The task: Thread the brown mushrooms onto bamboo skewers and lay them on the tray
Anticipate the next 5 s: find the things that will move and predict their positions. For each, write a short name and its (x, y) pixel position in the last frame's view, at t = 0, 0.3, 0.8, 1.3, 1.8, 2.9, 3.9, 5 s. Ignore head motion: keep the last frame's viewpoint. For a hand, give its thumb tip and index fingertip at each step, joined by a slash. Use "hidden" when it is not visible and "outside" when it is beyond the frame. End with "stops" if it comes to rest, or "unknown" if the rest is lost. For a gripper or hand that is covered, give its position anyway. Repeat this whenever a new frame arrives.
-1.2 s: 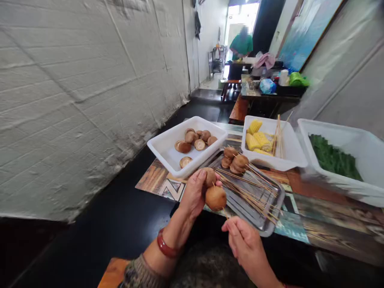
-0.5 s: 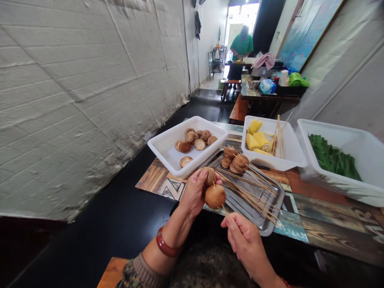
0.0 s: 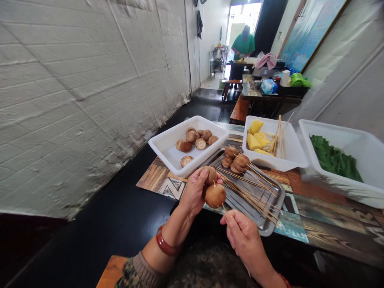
left hand: (210, 169)/(215, 173) (211, 168)/(214, 170) (206, 171)/(223, 173) (221, 182)/(225, 176) (206, 168)/(215, 166) (210, 170)/(216, 171) (225, 190)/(225, 187) (214, 180)/(217, 174)
right hand: (226, 212)/(222, 227) (226, 211)/(222, 226) (228, 208)/(223, 220) (228, 209)/(225, 222) (227, 211)/(223, 224) (223, 206)/(219, 220) (228, 206)/(223, 218) (228, 213)/(222, 225)

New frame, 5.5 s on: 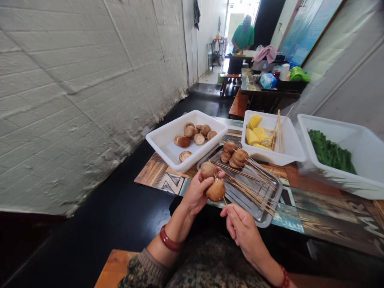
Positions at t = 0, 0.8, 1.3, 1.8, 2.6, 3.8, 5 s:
bamboo skewer with two brown mushrooms: (215, 189) (219, 192) (218, 194) (218, 193) (217, 187) (221, 187) (214, 181)
left hand: (216, 178)/(215, 168) (215, 176)/(219, 176) (211, 170)/(216, 172) (214, 171)/(218, 173) (212, 172)/(217, 173) (215, 171)/(215, 174) (209, 166)/(212, 166)
right hand: (227, 206)/(221, 218) (227, 204)/(221, 216) (226, 205)/(220, 218) (226, 204)/(221, 216) (223, 198)/(218, 208) (224, 191)/(222, 181) (235, 185)/(229, 180)

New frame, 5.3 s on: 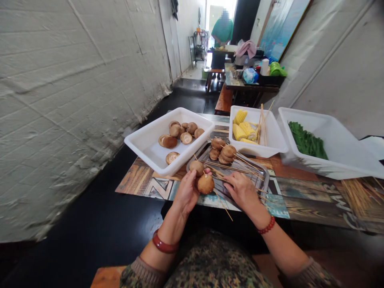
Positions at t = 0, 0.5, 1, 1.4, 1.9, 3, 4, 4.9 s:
bamboo skewer with two brown mushrooms: (205, 183) (206, 182) (210, 183) (213, 183) (215, 182) (206, 173) (199, 175) (195, 171)
bamboo skewer: hidden (227, 178) (231, 179) (236, 186) (236, 188) (234, 200) (226, 213) (251, 203)
left hand: (199, 169)/(203, 167) (206, 181)/(205, 169) (207, 183)/(209, 169) (213, 183)/(211, 167) (215, 181)/(217, 169) (205, 168)/(208, 163) (190, 166)/(202, 164) (186, 166)/(199, 162)
right hand: (226, 183)/(222, 181) (231, 178)/(229, 180) (238, 182)/(236, 180) (222, 192)/(223, 189) (222, 189)/(224, 189) (233, 200)/(222, 194) (228, 218)/(217, 203) (242, 183)/(237, 176)

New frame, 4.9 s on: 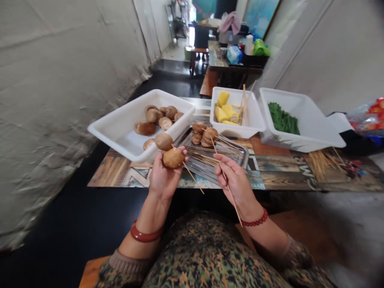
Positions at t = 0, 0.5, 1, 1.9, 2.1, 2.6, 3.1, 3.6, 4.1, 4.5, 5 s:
bamboo skewer: (227, 182) (225, 170) (216, 184) (204, 195) (204, 195) (201, 196) (197, 194) (194, 193) (189, 192) (188, 191) (188, 196)
left hand: (163, 152)/(176, 147) (164, 152)/(177, 148) (166, 151)/(178, 147) (164, 152)/(176, 147) (164, 153)/(176, 148) (165, 155)/(176, 150) (164, 156)/(176, 151) (164, 155)/(173, 150) (161, 155)/(172, 150) (160, 153)/(171, 150) (173, 159)/(173, 154)
right hand: (218, 164)/(215, 158) (223, 166)/(218, 165) (217, 194)/(209, 173) (209, 204)/(198, 190) (209, 203)/(197, 189) (207, 204)/(195, 189) (201, 201)/(195, 192) (196, 199)/(191, 193) (193, 197)/(185, 194) (191, 196)/(183, 196) (191, 200)/(184, 198)

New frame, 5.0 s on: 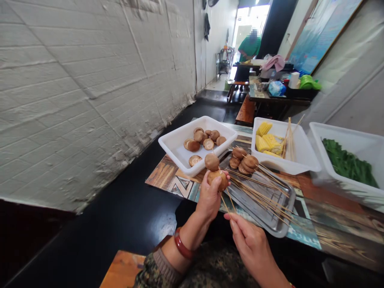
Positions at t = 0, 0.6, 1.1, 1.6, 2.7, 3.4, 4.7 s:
bamboo skewer with two brown mushrooms: (218, 178) (218, 177) (216, 175) (214, 177) (214, 182) (211, 187) (210, 191)
bamboo skewer: (230, 216) (227, 212) (228, 214) (227, 214) (224, 209) (220, 211) (223, 219)
left hand: (222, 176)/(220, 171) (221, 174)/(219, 169) (219, 172)/(217, 168) (214, 173)/(215, 168) (200, 167)/(210, 164) (199, 163)/(207, 161) (195, 165)/(204, 163)
right hand: (234, 221)/(224, 217) (231, 215)/(222, 216) (227, 210)/(221, 216) (222, 207)/(219, 216) (221, 203)/(216, 212) (219, 208)/(214, 218) (225, 225)/(218, 230)

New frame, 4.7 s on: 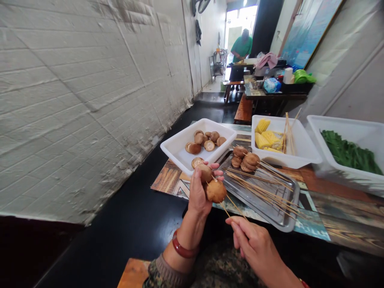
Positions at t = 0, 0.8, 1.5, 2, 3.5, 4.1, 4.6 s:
bamboo skewer with two brown mushrooms: (215, 190) (216, 191) (221, 189) (224, 192) (218, 188) (216, 184) (226, 181)
bamboo skewer: (230, 217) (234, 222) (232, 217) (232, 215) (230, 212) (225, 215) (234, 209)
left hand: (198, 166)/(207, 163) (204, 166)/(210, 166) (211, 165)/(217, 166) (214, 166)/(220, 167) (201, 164)/(212, 162) (200, 165)/(219, 166) (221, 164)/(227, 163)
right hand: (232, 223)/(226, 228) (238, 232)/(234, 237) (235, 221)/(236, 235) (235, 217)/(234, 231) (232, 214)/(230, 217) (248, 209)/(241, 204) (235, 214)/(231, 220)

